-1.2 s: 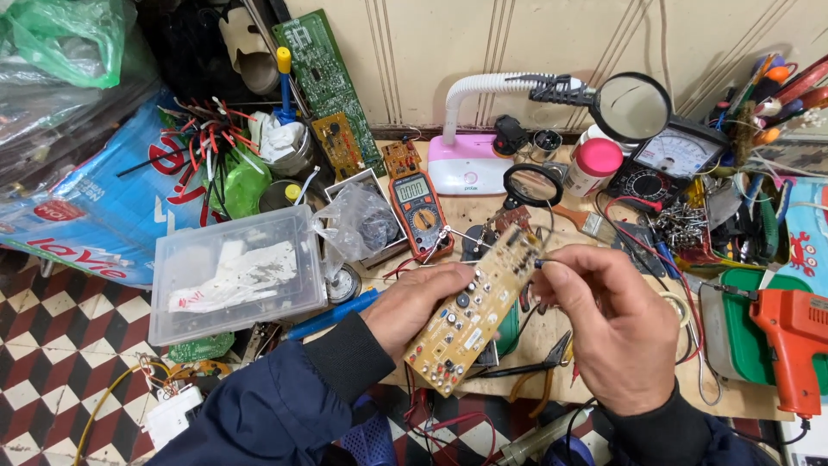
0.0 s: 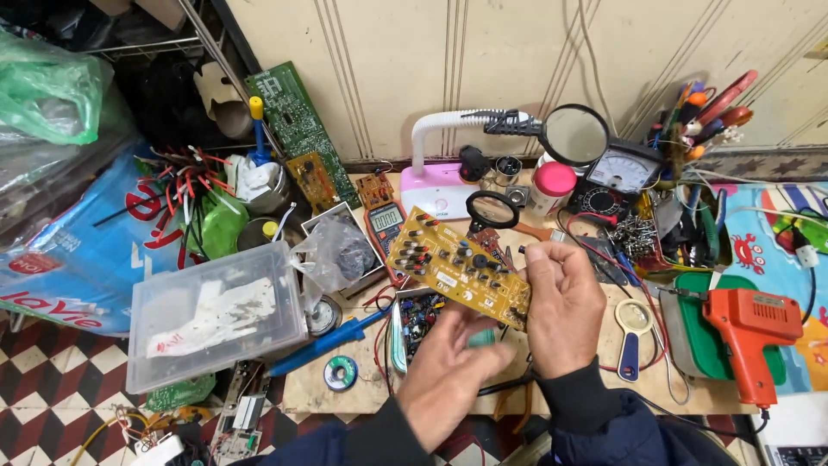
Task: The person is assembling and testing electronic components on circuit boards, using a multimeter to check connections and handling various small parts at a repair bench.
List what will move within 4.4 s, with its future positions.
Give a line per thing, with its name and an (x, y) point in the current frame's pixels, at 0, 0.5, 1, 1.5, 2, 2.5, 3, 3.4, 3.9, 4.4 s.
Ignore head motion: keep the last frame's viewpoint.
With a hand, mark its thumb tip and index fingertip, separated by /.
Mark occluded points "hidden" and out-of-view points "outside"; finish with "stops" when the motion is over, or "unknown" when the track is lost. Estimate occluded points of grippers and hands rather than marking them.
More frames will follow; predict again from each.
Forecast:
long yellow circuit board: (461, 269) (441, 254) (454, 263) (448, 263) (445, 260) (441, 252) (443, 252) (454, 266) (461, 273) (462, 274)
small black electronic component: hidden (540, 261) (512, 273) (502, 270) (501, 274) (500, 273) (500, 274) (502, 272) (483, 279) (484, 290)
left hand: (511, 350)/(502, 309) (477, 286)/(502, 271) (496, 278)/(501, 276) (490, 277)/(494, 275) (487, 278)/(491, 264) (489, 279)/(492, 266) (488, 282)/(492, 270) (496, 300)/(498, 269) (500, 310)/(499, 285) (500, 315)/(501, 271)
right hand: (535, 252)/(531, 256) (555, 258)/(540, 270) (524, 267)/(515, 275) (511, 279)/(506, 272) (522, 274)/(505, 266) (518, 281)/(509, 267) (509, 288)/(507, 272) (510, 284)/(508, 271) (496, 284)/(490, 270) (498, 295)/(493, 286)

